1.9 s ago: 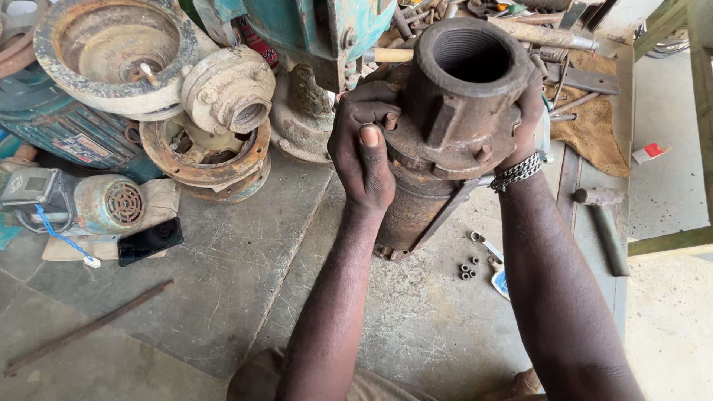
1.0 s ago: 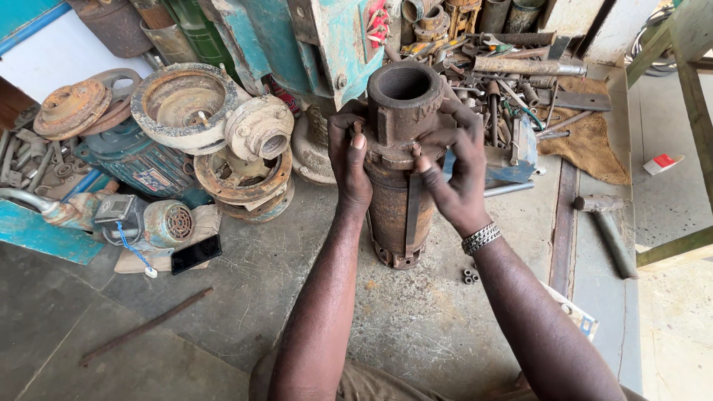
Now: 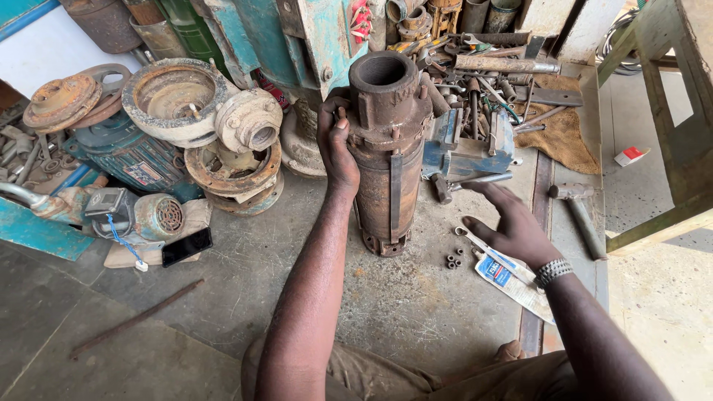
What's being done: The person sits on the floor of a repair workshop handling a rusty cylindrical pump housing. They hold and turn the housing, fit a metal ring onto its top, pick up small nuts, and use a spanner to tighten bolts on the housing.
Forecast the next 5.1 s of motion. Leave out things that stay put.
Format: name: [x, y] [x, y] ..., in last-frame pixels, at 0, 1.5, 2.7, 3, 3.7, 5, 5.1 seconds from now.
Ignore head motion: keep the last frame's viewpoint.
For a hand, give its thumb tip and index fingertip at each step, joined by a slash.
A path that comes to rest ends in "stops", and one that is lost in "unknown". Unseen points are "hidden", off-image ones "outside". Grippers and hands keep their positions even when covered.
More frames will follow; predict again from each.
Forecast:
white and blue SKF grease pouch: [516, 284] [501, 238] [476, 239] [474, 260] [481, 248] [473, 282] [474, 273]
left hand: [343, 122]/[347, 103] [456, 273]/[438, 248] [449, 275]/[443, 269] [448, 297]/[441, 288] [439, 281]/[427, 280] [442, 243]/[436, 243] [447, 243]/[438, 242]
right hand: [466, 224]/[467, 184] [497, 230]/[496, 228] [456, 243]/[456, 235] [465, 234]/[465, 229] [458, 246]/[461, 230] [462, 240]/[460, 238] [463, 238]/[464, 240]

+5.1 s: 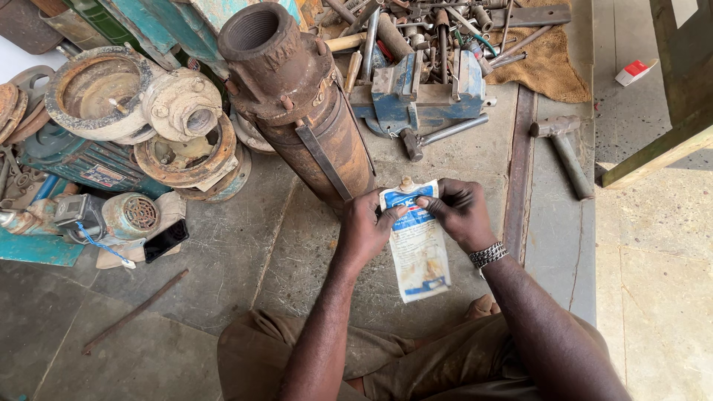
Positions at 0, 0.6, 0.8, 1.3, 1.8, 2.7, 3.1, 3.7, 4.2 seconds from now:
white and blue SKF grease pouch: [416, 242] [410, 248] [411, 249] [408, 251] [408, 250] [365, 278] [275, 331] [287, 330] [289, 329]
left hand: [403, 207]/[395, 207] [406, 203]/[400, 205] [406, 204]/[401, 206] [402, 204]/[397, 210] [403, 203]/[397, 210] [361, 220]/[362, 226] [278, 292]/[291, 300] [285, 286]/[295, 298] [287, 286]/[298, 293]
right hand: [420, 200]/[422, 201] [416, 206]/[417, 203] [416, 207]/[417, 203] [411, 210]/[415, 207] [412, 211]/[415, 208] [421, 211]/[417, 182] [344, 95]/[360, 36] [338, 83]/[358, 20] [378, 49]/[390, 22]

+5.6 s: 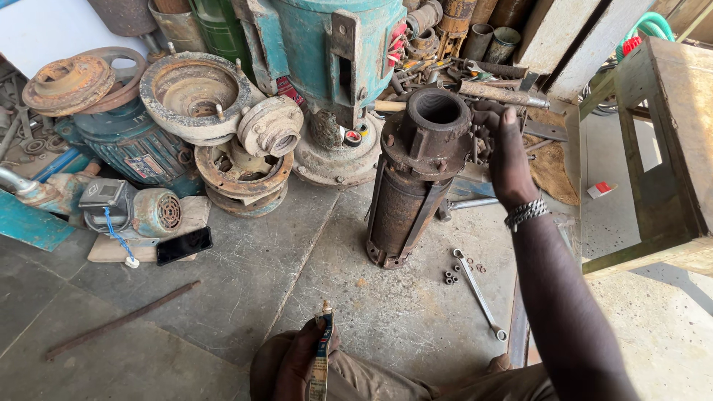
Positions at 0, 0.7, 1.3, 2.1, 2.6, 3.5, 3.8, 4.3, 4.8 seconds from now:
right hand: [515, 112]/[479, 106] [549, 115]/[473, 133] [507, 124]/[482, 96] [555, 142]/[494, 128] [504, 188]/[461, 155] [494, 160]/[437, 159] [514, 169]/[460, 167] [457, 212]/[452, 162] [440, 212]/[449, 164]

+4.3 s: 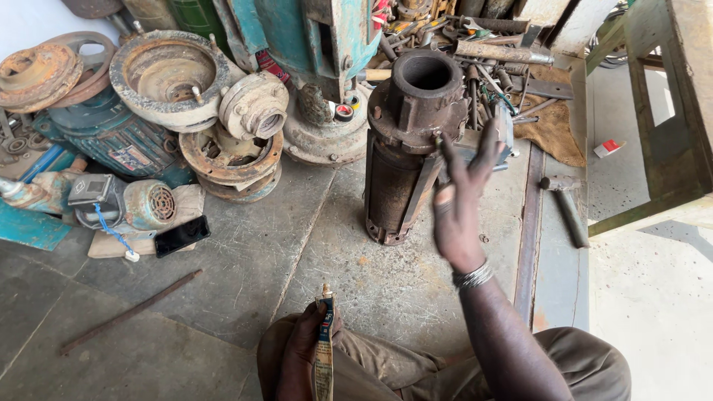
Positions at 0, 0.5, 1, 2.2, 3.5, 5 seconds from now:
white and blue SKF grease pouch: [323, 354] [322, 348] [320, 351] [324, 315] [320, 334] [323, 333]
right hand: [451, 187]/[445, 131] [433, 188]/[443, 134] [404, 189]/[423, 138] [380, 158]/[489, 121] [398, 174]/[468, 105] [442, 126]/[431, 92]

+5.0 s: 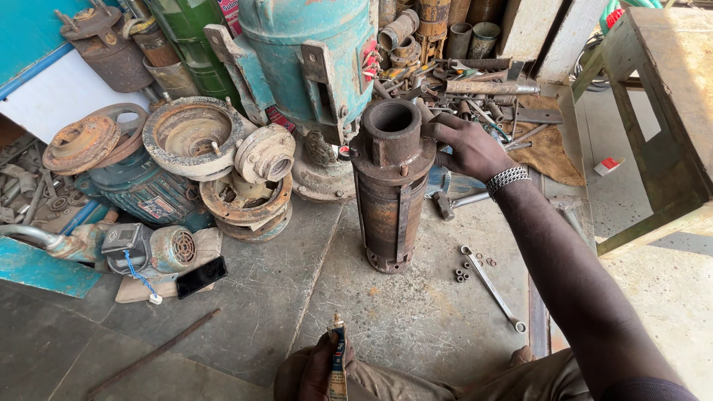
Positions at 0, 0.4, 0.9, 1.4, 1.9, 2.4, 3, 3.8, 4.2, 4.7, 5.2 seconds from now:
white and blue SKF grease pouch: [338, 365] [338, 369] [337, 370] [338, 375] [338, 378] [340, 378] [340, 381] [339, 373] [341, 369] [338, 370] [338, 355]
right hand: [433, 158]/[419, 129] [439, 163]/[447, 112] [418, 165]/[437, 128] [404, 218]/[421, 153] [376, 241]/[403, 177] [410, 197]/[422, 178] [406, 204]/[400, 170] [407, 199]/[410, 165] [382, 223]/[403, 172] [378, 211]/[397, 167] [366, 221]/[409, 168]

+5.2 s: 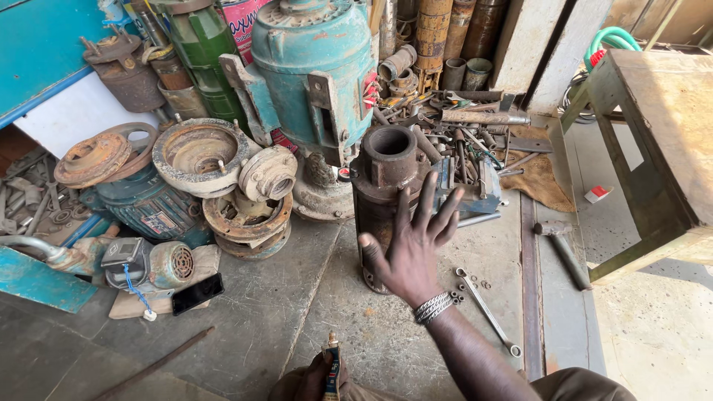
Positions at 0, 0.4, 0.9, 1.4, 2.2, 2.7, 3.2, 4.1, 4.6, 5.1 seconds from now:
white and blue SKF grease pouch: [332, 375] [331, 375] [332, 384] [333, 389] [437, 331] [466, 287] [462, 277] [518, 248] stops
left hand: [332, 342]/[345, 349] [330, 340]/[344, 348] [331, 346]/[341, 349] [332, 346]/[340, 352] [432, 294]/[431, 295] [464, 250]/[460, 254] [448, 240]/[449, 247] [452, 304]/[442, 285] [467, 299]/[459, 291] [459, 290]/[456, 284]
right hand: [364, 238]/[406, 189] [424, 215]/[435, 184] [365, 242]/[382, 193] [351, 267]/[371, 211] [470, 280]/[465, 247] [489, 267]/[489, 243] [579, 234]/[551, 224] [492, 285]/[486, 274] [486, 284]/[482, 284] [474, 277]/[471, 274]

